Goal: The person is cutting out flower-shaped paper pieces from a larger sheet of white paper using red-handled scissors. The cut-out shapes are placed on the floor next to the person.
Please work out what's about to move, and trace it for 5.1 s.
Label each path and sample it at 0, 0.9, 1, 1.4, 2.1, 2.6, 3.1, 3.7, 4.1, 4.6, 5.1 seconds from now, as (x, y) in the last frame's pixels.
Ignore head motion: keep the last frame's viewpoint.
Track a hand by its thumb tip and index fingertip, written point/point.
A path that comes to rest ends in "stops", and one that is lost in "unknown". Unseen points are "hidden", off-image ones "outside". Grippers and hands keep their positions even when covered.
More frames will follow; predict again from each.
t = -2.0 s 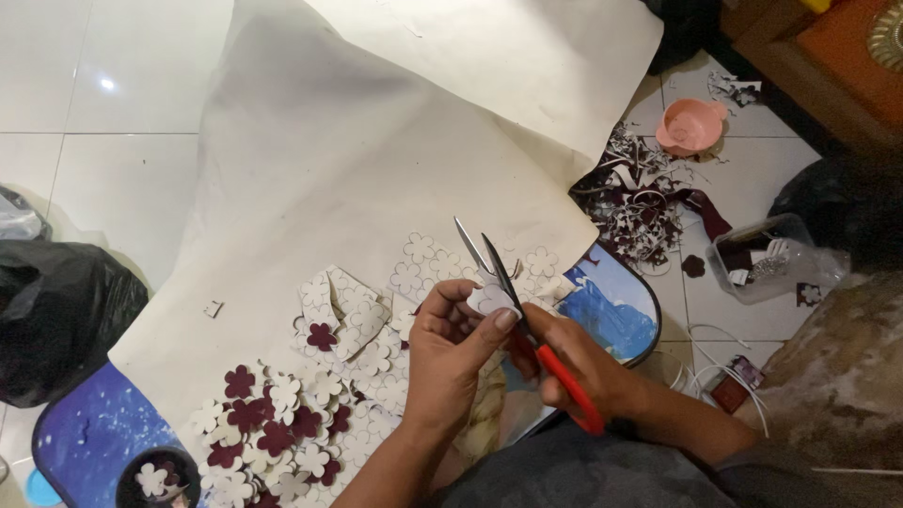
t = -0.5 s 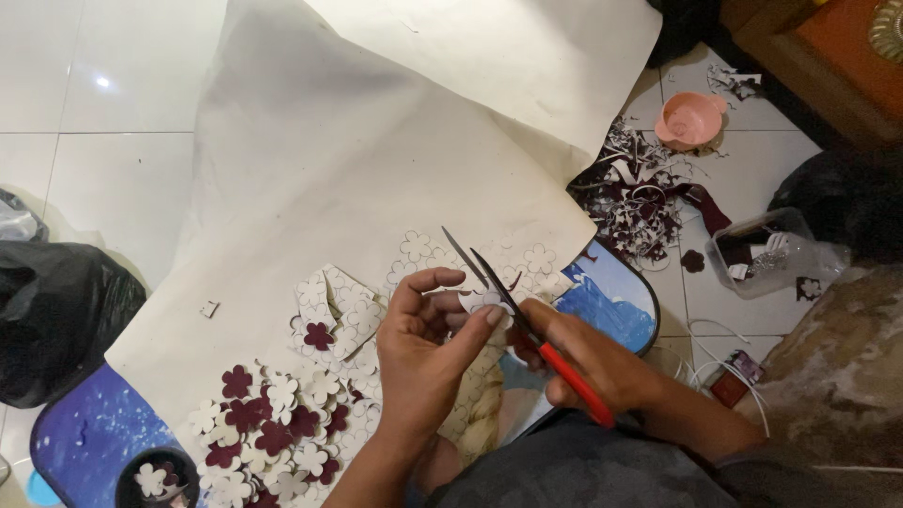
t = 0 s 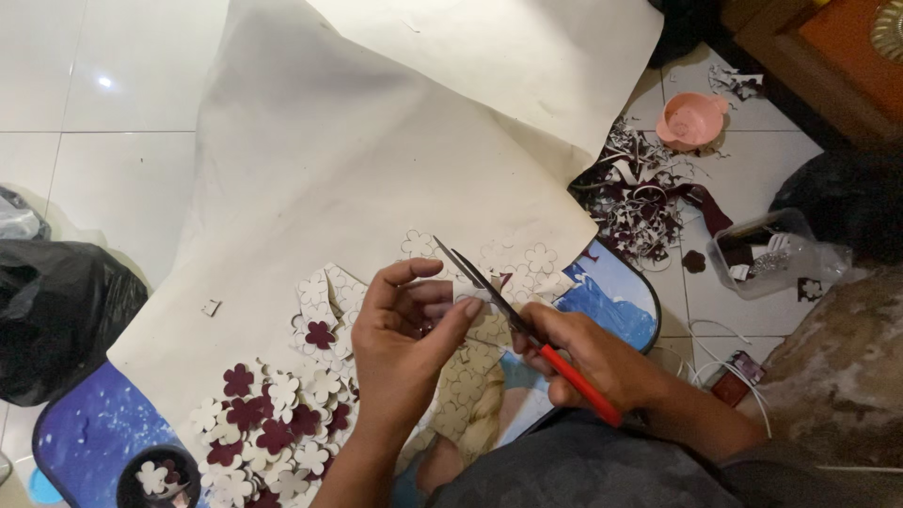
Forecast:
small white paper flower: (471, 294) (470, 295) (472, 297) (471, 298) (455, 293) (461, 293) (473, 293) (486, 293) (490, 307) (494, 312) (471, 306)
left hand: (468, 305)/(441, 268) (474, 308)/(439, 262) (478, 312)/(447, 265) (476, 313)/(442, 259) (452, 303)/(407, 249) (437, 297)/(398, 252) (472, 307)/(439, 259) (492, 308)/(476, 292) (485, 306)/(473, 290) (484, 312)/(482, 293) (459, 304)/(448, 279)
right hand: (559, 384)/(522, 352) (560, 383)/(524, 350) (563, 385)/(518, 346) (565, 389)/(519, 349) (565, 397)/(532, 359) (563, 407)/(537, 366) (553, 383)/(512, 344) (559, 384)/(515, 348) (559, 385)/(510, 347) (559, 382)/(515, 351) (560, 391)/(523, 355)

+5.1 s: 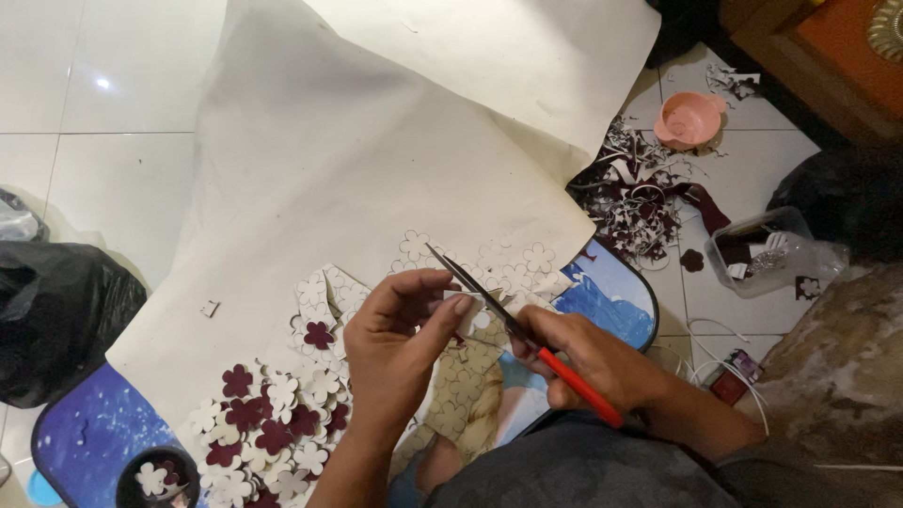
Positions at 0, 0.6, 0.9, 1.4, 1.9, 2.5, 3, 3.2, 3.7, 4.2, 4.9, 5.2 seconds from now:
small white paper flower: (470, 306) (468, 295) (472, 297) (462, 290) (469, 289) (468, 294) (459, 292) (460, 290) (491, 290) (492, 291) (496, 304) (494, 301)
left hand: (458, 304)/(447, 279) (473, 302)/(444, 261) (477, 306)/(450, 264) (464, 303)/(427, 258) (471, 302)/(434, 252) (470, 306)/(423, 246) (457, 301)/(414, 243) (457, 298)/(420, 245) (496, 307)/(484, 289) (500, 306)/(489, 309) (492, 306)/(484, 291) (488, 306)/(473, 279)
right hand: (559, 391)/(522, 355) (547, 386)/(512, 342) (555, 386)/(511, 343) (557, 394)/(521, 345) (550, 388)/(523, 342) (560, 394)/(525, 344) (555, 400)/(537, 356) (550, 394)/(528, 352) (562, 378)/(493, 324) (551, 379)/(491, 329) (558, 377)/(512, 335) (554, 378)/(517, 340)

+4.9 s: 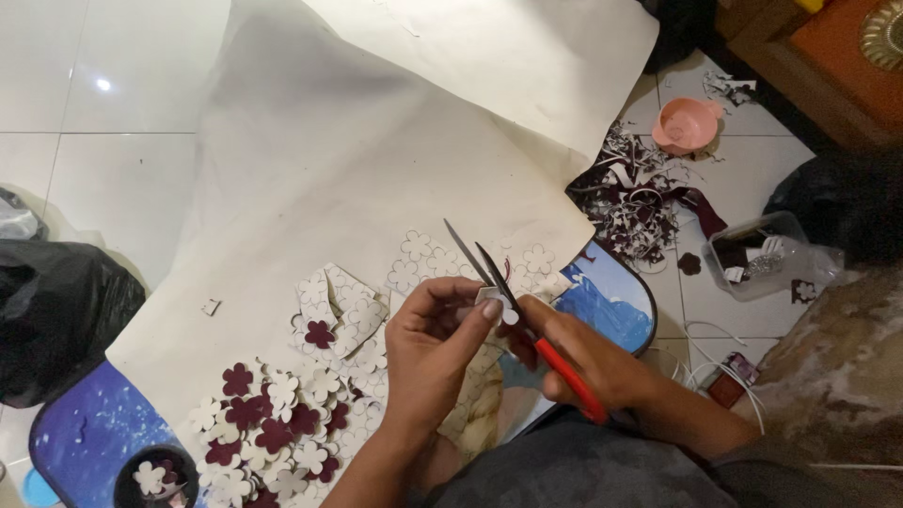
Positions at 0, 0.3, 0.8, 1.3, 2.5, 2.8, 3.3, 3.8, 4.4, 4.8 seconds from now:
small white paper flower: (495, 305) (492, 302) (479, 299) (459, 300) (467, 292) (459, 288) (449, 289) (451, 290) (489, 290) (486, 292)
left hand: (491, 307)/(483, 292) (486, 307)/(472, 280) (466, 303)/(451, 273) (445, 295)/(430, 267) (474, 306)/(438, 256) (461, 302)/(424, 251) (445, 295)/(408, 245) (450, 295)/(417, 250) (496, 310)/(479, 284) (486, 304)/(468, 279)
right hand: (556, 378)/(510, 336) (552, 378)/(516, 341) (560, 388)/(524, 352) (559, 395)/(531, 355) (548, 389)/(523, 340) (552, 396)/(523, 344) (553, 402)/(529, 354) (546, 397)/(525, 353) (554, 377)/(493, 331) (544, 383)/(517, 346)

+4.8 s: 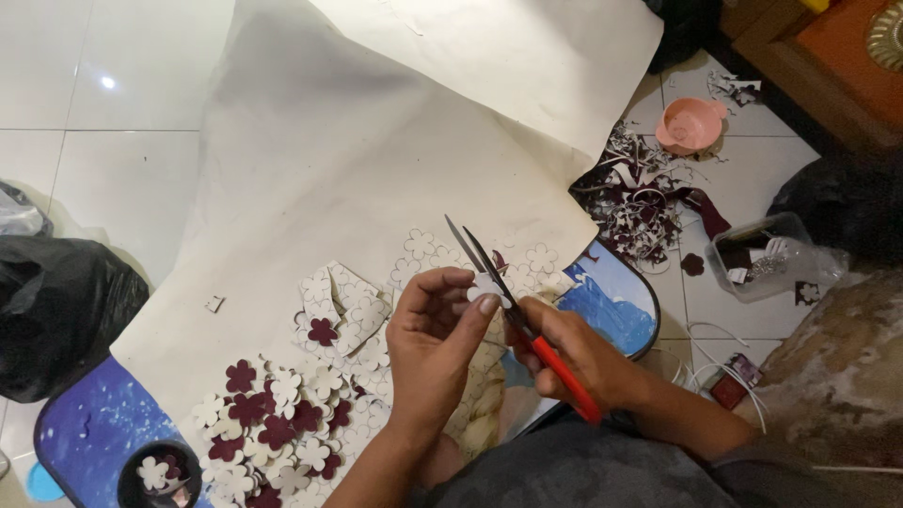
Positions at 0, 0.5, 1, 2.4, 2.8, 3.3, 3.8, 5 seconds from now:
red-handled scissors: (521, 320) (528, 319) (529, 322) (520, 326) (523, 324) (522, 323) (523, 322) (528, 296)
small white paper flower: (488, 291) (493, 298) (485, 296) (456, 291) (470, 293) (475, 295) (473, 294) (437, 278)
left hand: (488, 303)/(470, 278) (495, 311)/(481, 282) (478, 306)/(463, 275) (449, 293)/(437, 258) (456, 295)/(448, 270) (462, 299)/(458, 280) (465, 296)/(460, 280) (425, 282)/(413, 255)
right hand: (546, 383)/(519, 346) (562, 374)/(520, 339) (566, 377)/(524, 348) (540, 384)/(517, 343) (548, 386)/(516, 339) (552, 384)/(515, 339) (552, 385)/(521, 338) (525, 360)/(544, 313)

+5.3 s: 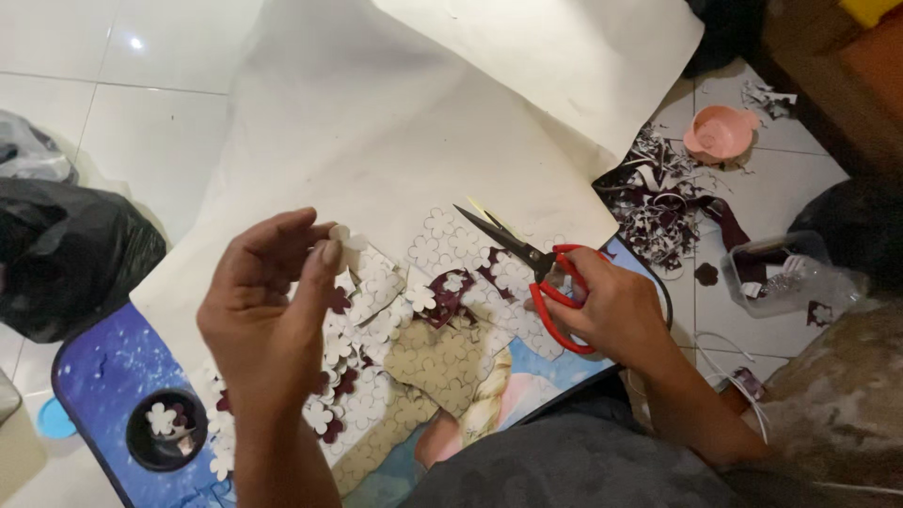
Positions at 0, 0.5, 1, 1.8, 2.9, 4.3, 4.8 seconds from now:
red-handled scissors: (540, 265) (532, 254) (531, 254) (530, 253) (530, 248) (535, 307) (521, 329)
small white paper flower: (347, 243) (424, 285) (389, 292) (316, 304) (296, 327) stops
white paper piece with flower outlines: (372, 281) (372, 281) (372, 281) (372, 281) (445, 279) (494, 281) (481, 304)
left hand: (325, 249)/(306, 218) (336, 304)/(319, 279) (441, 299)/(430, 280) (319, 328)/(308, 311) (428, 248)/(429, 219) (486, 300)/(480, 259) (483, 338)/(479, 300)
right hand: (537, 300)/(563, 260) (530, 289)/(561, 261) (528, 291)/(557, 261) (524, 292)/(559, 260) (531, 285)/(559, 256) (568, 366)/(510, 306) (557, 395)/(510, 331)

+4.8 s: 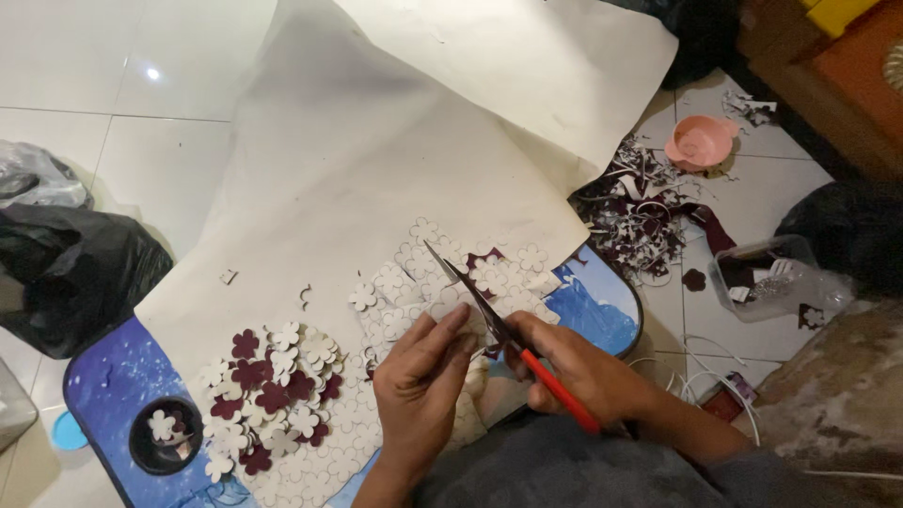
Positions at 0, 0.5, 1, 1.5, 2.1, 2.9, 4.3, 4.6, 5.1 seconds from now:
white paper piece with flower outlines: (454, 310) (470, 307) (469, 307) (459, 309) (468, 315) (450, 320) (474, 334) (473, 317) (484, 322)
left hand: (469, 345)/(464, 309) (475, 340)/(477, 308) (478, 342)/(478, 309) (457, 338)/(461, 305) (460, 341)/(473, 310) (437, 336)/(449, 314) (472, 338)/(481, 325) (477, 336)/(481, 318) (484, 336)/(488, 318)
right hand: (535, 397)/(498, 339) (546, 392)/(512, 352) (545, 395)/(521, 353) (558, 391)/(529, 354) (554, 394)/(515, 335) (559, 406)/(536, 354) (556, 397)/(512, 348) (549, 376)/(508, 344) (538, 376)/(498, 343)

